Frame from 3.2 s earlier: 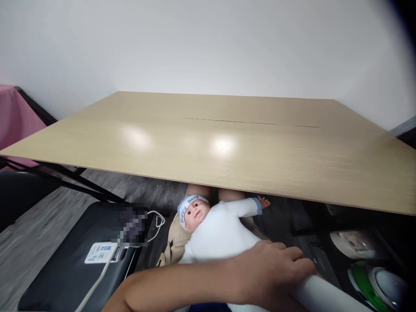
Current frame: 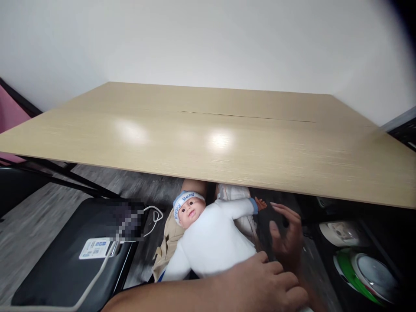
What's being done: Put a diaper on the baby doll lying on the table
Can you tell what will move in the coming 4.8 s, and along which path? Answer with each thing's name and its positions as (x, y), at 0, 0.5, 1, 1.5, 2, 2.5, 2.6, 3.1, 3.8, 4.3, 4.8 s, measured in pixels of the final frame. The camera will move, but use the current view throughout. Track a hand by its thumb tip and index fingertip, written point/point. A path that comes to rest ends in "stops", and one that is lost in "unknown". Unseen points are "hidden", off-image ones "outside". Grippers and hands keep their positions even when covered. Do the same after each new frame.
baby doll in white outfit: (221, 251) (219, 255) (220, 263) (225, 275) (245, 278) (254, 209) (248, 195) (231, 161) (227, 119) (226, 110) (225, 109)
left hand: (294, 301)/(292, 296) outside/(287, 308) outside (183, 301)/(184, 302) (194, 261)/(192, 231) (210, 189)/(210, 169) (210, 177)/(210, 160) (200, 142)/(190, 136) (202, 111)/(194, 106) (196, 107)/(193, 99) (190, 111)/(188, 102)
right hand: (268, 223)/(268, 205) (233, 215)/(223, 206) (232, 219)/(222, 208) (246, 233)/(228, 213) (281, 245)/(264, 214) (287, 185)/(289, 183) (284, 179)/(285, 174) (262, 153)/(268, 151) (252, 117)/(255, 114) (251, 112)/(255, 108) (257, 119)/(265, 111)

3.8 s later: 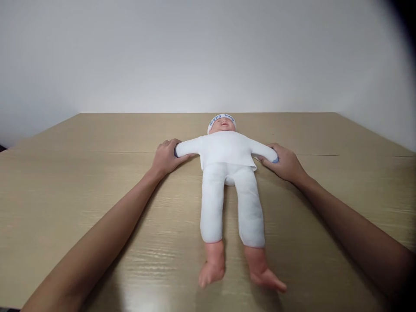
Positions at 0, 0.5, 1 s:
baby doll in white outfit: (227, 159) (223, 145) (222, 143)
left hand: (193, 155)/(182, 147) (185, 146)/(180, 135) (177, 153)/(174, 141)
right hand: (260, 157)/(263, 151) (257, 149)/(261, 141) (266, 157)/(275, 145)

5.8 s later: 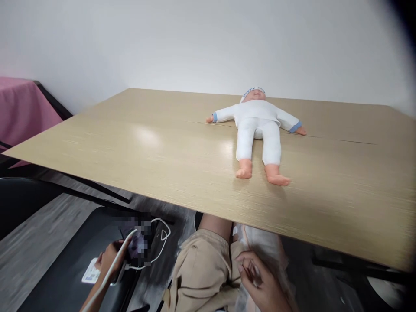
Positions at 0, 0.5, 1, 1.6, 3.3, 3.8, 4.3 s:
dark smartphone: (136, 243) (140, 239) (143, 235) (141, 237) hidden (141, 238) (141, 238)
right hand: (240, 265)/(237, 265) (241, 261)/(237, 262) (246, 266)/(241, 265) (247, 267)/(242, 268) outside outside outside

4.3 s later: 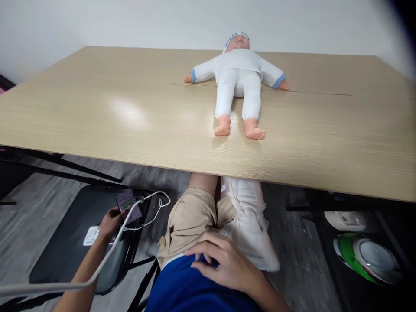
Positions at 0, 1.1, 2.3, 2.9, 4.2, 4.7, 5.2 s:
white disposable diaper: (249, 221) (249, 221) (253, 236) (272, 267) hidden (230, 185) (229, 173)
left hand: (132, 209)/(125, 210) (133, 217)/(125, 226) (255, 216)/(249, 207) (280, 277)/(261, 235) unknown
right hand: (196, 264)/(185, 255) (255, 231)/(241, 224) (257, 217)/(249, 210) (286, 274)/(281, 226) (267, 200)/(276, 189) (218, 165)/(215, 141) (217, 166)/(214, 138)

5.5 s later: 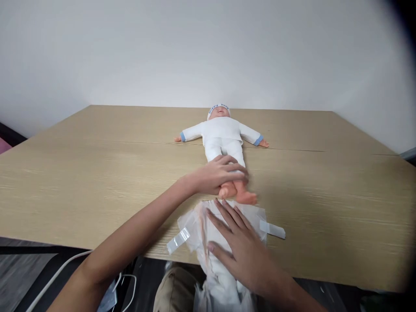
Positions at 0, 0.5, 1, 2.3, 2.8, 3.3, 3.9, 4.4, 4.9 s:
baby doll in white outfit: (223, 139) (221, 130) (219, 130) (220, 147) stops
white disposable diaper: (225, 256) (220, 192) (219, 170) (221, 170) (221, 164) (219, 143) (221, 156) stops
left hand: (241, 187)/(241, 181) (240, 134)/(245, 113) (236, 136)/(245, 116) (197, 181)/(214, 174) (210, 165)/(209, 168) (214, 120)/(208, 129) (230, 132)/(229, 131) (243, 156)/(239, 143) (226, 146)/(226, 123)
right hand: (212, 242)/(206, 211) (207, 161)/(208, 151) (231, 135)/(225, 146) (251, 179)/(238, 177) (243, 173)/(236, 172) (231, 125)/(230, 135) (248, 157)/(254, 160) (252, 148)/(259, 159) (231, 151)/(227, 141)

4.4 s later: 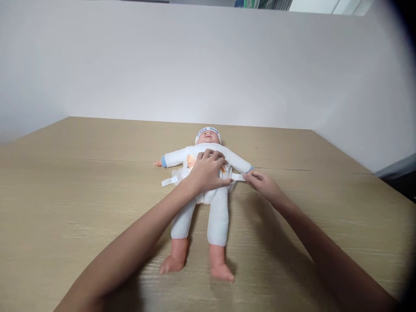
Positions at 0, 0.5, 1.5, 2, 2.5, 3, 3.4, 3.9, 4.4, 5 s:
white disposable diaper: (209, 180) (205, 181) (203, 185) (200, 184) (207, 188) stops
left hand: (232, 180)/(227, 166) (213, 173)/(213, 146) (195, 153)/(194, 166) (184, 157)/(182, 154) (201, 208)/(196, 199) (206, 206)/(199, 202) (205, 204)/(197, 197) (206, 207)/(192, 185) (204, 202)/(199, 199) (193, 194)/(188, 187)
right hand: (240, 173)/(249, 184) (218, 177)/(214, 165) (193, 162)/(198, 170) (207, 165)/(203, 165) (215, 205)/(219, 209) (211, 212)/(213, 205) (211, 213)/(213, 207) (213, 204)/(221, 196) (212, 202)/(219, 204) (229, 202)/(229, 200)

